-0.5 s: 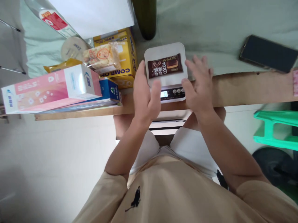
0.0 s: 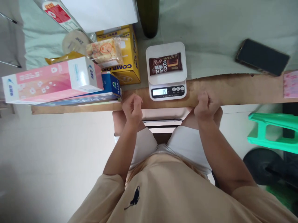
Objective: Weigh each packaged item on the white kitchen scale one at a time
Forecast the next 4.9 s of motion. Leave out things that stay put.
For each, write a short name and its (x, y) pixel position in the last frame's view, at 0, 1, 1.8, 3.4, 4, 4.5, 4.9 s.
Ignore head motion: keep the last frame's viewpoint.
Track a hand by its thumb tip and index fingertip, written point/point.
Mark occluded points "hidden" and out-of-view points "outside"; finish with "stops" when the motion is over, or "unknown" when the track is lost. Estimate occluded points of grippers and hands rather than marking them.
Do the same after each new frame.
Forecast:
pink toothpaste box: (54, 82) (54, 82) (54, 82) (54, 82) (54, 82) (44, 86) (181, 97)
left hand: (139, 94)/(140, 107) (135, 92)/(140, 106) (170, 68)/(160, 58) (137, 119)/(144, 117) outside outside unknown
right hand: (203, 92)/(202, 104) (201, 93)/(201, 105) (170, 78)/(170, 55) (238, 96)/(254, 86) (101, 107)/(82, 70) (89, 125)/(53, 68) (200, 133)/(221, 87)

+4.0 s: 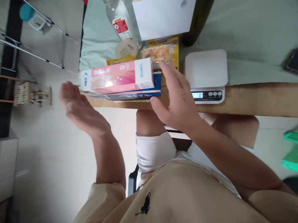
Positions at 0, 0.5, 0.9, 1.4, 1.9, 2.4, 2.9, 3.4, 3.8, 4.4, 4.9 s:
pink toothpaste box: (116, 77) (121, 76) (231, 97) (218, 61) (216, 65) (213, 65) (213, 65) (213, 65) (213, 65) (213, 65) (209, 66)
left hand: (62, 106)/(66, 85) (57, 131)/(71, 86) unknown
right hand: (154, 99)/(151, 65) (152, 113)/(155, 59) (269, 134)/outside (250, 82)/(264, 51) (245, 84)/(255, 58) (248, 79)/(250, 66) (251, 103)/(236, 109) (232, 103)/(224, 110) (228, 105)/(222, 111) (238, 93)/(236, 98) (210, 77)/(208, 60)

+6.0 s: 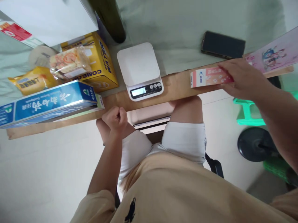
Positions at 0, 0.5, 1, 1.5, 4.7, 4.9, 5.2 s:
pink toothpaste box: (223, 74) (230, 72) stops
blue toothpaste box: (47, 105) (47, 105) (47, 105) (47, 105) (149, 58) (149, 56) (147, 59)
right hand: (218, 85)/(215, 65) (232, 80)/(222, 65) (234, 82)/(226, 65) (219, 84)/(212, 70) (176, 66)/(182, 45) (176, 68)/(180, 46) (175, 71)/(174, 51)

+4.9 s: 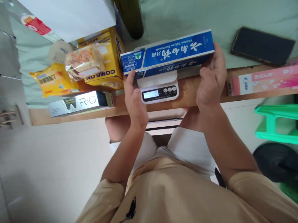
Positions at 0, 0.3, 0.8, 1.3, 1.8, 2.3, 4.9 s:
blue toothpaste box: (168, 55) (165, 57) (165, 57) (165, 57) (165, 57) (165, 57) (288, 80)
left hand: (135, 92)/(133, 73) (136, 102)/(131, 86) (132, 97)/(127, 114) (129, 97)/(124, 114) (130, 100)/(124, 114) (129, 104)/(122, 115) (132, 100)/(124, 114)
right hand: (200, 71)/(209, 45) (198, 75)/(201, 51) (205, 77)/(209, 77) (206, 74)/(209, 78) (207, 73)/(207, 80) (177, 90)/(181, 88) (265, 83)/(269, 61)

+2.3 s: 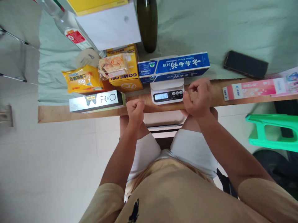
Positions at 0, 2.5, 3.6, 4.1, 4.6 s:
blue toothpaste box: (174, 68) (268, 85) (256, 86) stops
silver R&O toothpaste box: (96, 101) (96, 101) (99, 104) (187, 71) (172, 66)
right hand: (187, 90)/(189, 89) (253, 87)/(254, 71) (117, 122)/(120, 95) (203, 89)/(219, 62) (187, 79)/(193, 61)

